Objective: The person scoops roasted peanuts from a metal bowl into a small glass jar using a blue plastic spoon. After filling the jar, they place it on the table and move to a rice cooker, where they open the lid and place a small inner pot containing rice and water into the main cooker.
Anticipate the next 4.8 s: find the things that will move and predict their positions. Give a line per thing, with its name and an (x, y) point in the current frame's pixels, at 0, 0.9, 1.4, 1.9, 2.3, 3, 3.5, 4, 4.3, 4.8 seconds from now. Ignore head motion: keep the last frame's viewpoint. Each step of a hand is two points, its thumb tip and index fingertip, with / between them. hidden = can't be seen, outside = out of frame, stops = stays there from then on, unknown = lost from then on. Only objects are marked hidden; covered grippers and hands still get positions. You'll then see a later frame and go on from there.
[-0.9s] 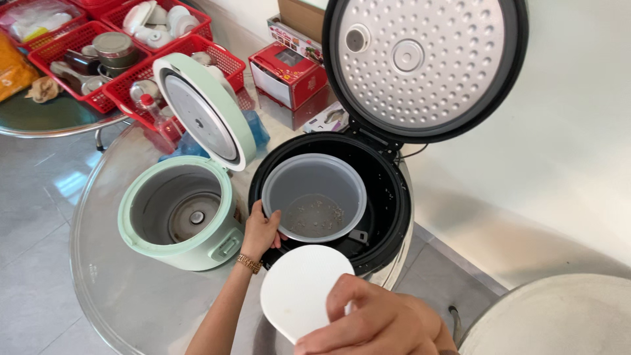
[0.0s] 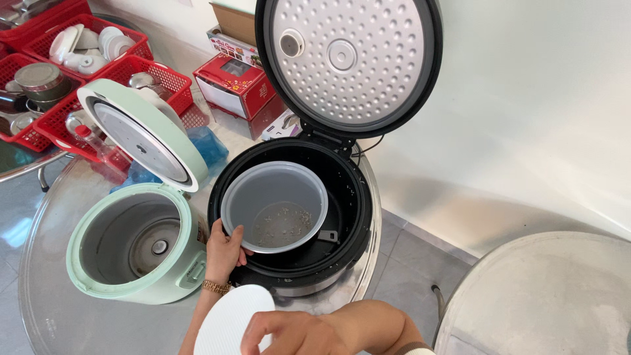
white plastic rice paddle: (235, 323) (249, 333) (255, 354) (305, 348) (368, 329) (264, 348) (256, 341) (342, 226) (319, 246) (288, 255)
left hand: (240, 226)/(233, 222) (240, 227)/(232, 223) (238, 229)/(230, 222) (241, 227)/(233, 220) (240, 228)/(234, 221) (243, 226)/(235, 219) (243, 225)/(236, 219) (245, 225)/(236, 219) (250, 228)/(233, 218) (226, 221)/(212, 210)
right hand: outside outside outside outside outside outside outside (339, 225)/(335, 222) (318, 251)/(311, 246) (312, 251)/(304, 239)

